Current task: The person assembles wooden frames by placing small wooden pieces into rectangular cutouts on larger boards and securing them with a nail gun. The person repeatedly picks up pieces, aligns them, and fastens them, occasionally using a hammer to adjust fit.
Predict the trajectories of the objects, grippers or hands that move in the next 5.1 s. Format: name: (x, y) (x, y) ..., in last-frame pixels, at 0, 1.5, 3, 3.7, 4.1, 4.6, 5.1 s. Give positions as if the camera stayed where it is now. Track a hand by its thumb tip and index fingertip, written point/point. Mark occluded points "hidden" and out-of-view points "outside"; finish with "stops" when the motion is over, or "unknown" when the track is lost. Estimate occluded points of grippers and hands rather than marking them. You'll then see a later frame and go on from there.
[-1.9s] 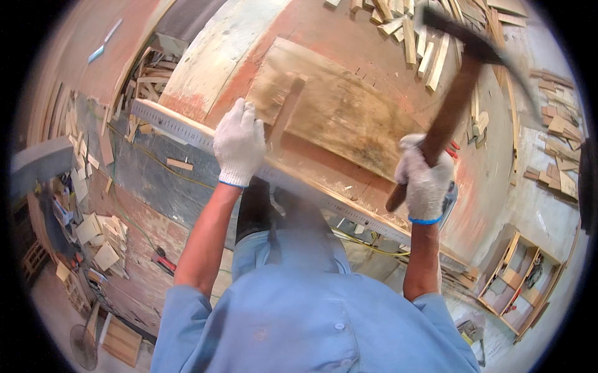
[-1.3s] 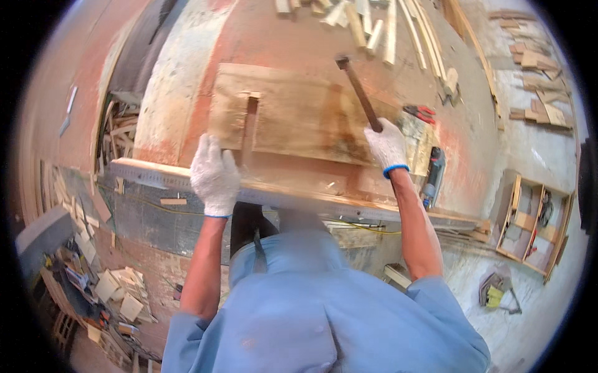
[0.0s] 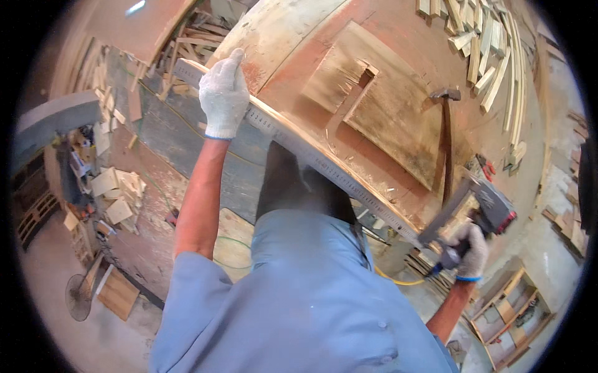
claw hammer with wooden handle: (447, 140) (447, 140) (364, 103) (491, 216) (478, 224) stops
brown-stained slotted wooden board: (391, 110) (391, 110) (406, 115) (403, 124) (392, 123) (368, 118) (385, 158)
left hand: (242, 70)/(247, 54) (326, 115)/(332, 94) (380, 149)/(372, 124) (314, 87)/(300, 64) (273, 41)/(273, 50) (278, 146)/(279, 110) (304, 246)/(301, 230)
right hand: (471, 225)/(465, 228) (471, 218)/(476, 217) (397, 133)/(403, 133) (481, 211)/(476, 213) (456, 218)/(464, 218) (459, 194)/(457, 192) (484, 178)/(482, 180)

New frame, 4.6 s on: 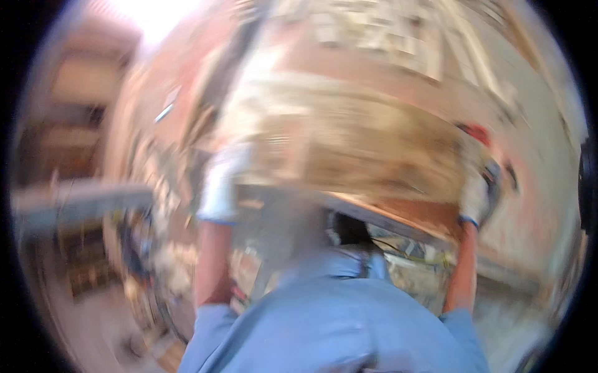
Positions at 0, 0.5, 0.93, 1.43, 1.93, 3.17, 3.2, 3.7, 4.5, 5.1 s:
blue-gray pneumatic nail gun: (491, 182) (491, 182) (491, 182) (491, 182) (491, 182) (480, 195) (478, 193) (469, 203) (413, 220) (383, 176)
brown-stained slotted wooden board: (350, 145) (370, 193) (360, 214) (372, 211) (176, 247) hidden hidden hidden hidden hidden
left hand: (236, 155)/(240, 140) (287, 239)/(291, 233) (278, 270)/(284, 257) (285, 247)/(293, 242) (138, 314)/(142, 312) (335, 218)/(337, 209) (342, 220)/(344, 211) (418, 228)/(417, 231) (383, 269)/(393, 246) (317, 257)/(326, 242)
right hand: (470, 181)/(470, 181) (494, 154)/(497, 159) (480, 141)/(487, 145) (502, 134)/(494, 140) (240, 257)/(232, 247) (468, 203)/(474, 208) (468, 196)/(472, 202) (460, 234)/(462, 219) (412, 227)/(408, 225) (396, 186)/(387, 183)

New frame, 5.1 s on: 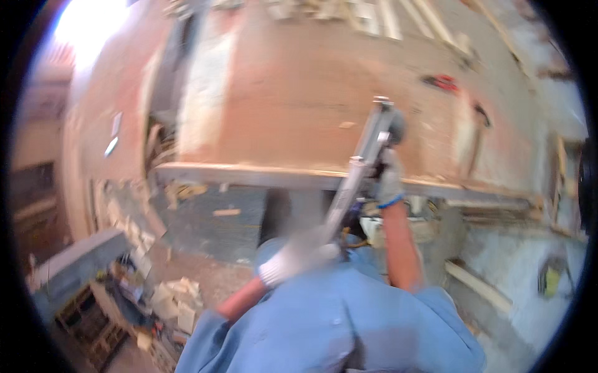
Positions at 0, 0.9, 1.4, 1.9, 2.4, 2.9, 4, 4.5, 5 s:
blue-gray pneumatic nail gun: (378, 145) (363, 139) (344, 143) (317, 130) (346, 135) (376, 151) (423, 160) (437, 151) (441, 139)
silver strip of nails: (111, 146) (125, 142) (118, 146) (137, 105) (306, 83) (395, 118) hidden hidden hidden
left hand: (340, 251)/(339, 232) (124, 150)/(121, 150) (120, 152)/(119, 152) (134, 118)/(140, 112) (294, 110)/(309, 95) (368, 135)/(381, 118) (413, 161)/(396, 150) (429, 150)/(429, 140) (444, 176)/(452, 164)
right hand: (386, 150)/(375, 150) (365, 131)/(355, 131) (347, 131)/(337, 132) (321, 122)/(314, 130) (355, 143)/(340, 138) (379, 156)/(366, 154) (416, 165)/(411, 161) (453, 200)/(445, 195) (345, 253)/(343, 253)

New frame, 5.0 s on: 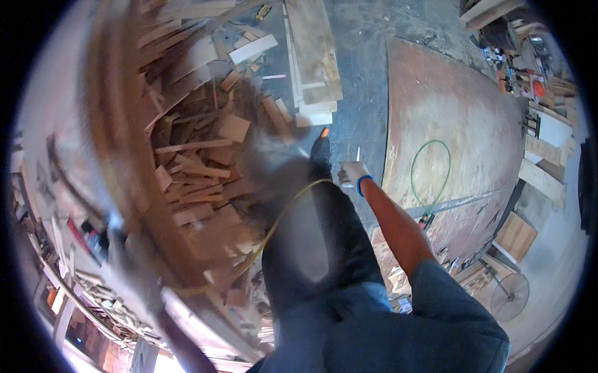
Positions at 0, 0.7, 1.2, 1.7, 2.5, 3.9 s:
pale slotted wooden board with white patches: (313, 47) (316, 78) (269, 32) (208, 328) (168, 287) (155, 357)
left hand: (128, 234)/(110, 221) (117, 248)/(104, 242) (129, 244)/(120, 236) (124, 297)/(120, 274) (228, 325)/(199, 319) (181, 347)/(163, 343)
right hand: (343, 163)/(342, 167) (338, 90)/(334, 94) (305, 34)/(295, 38) (309, 345)/(292, 320) (210, 270)/(212, 258) (90, 187)/(100, 178)

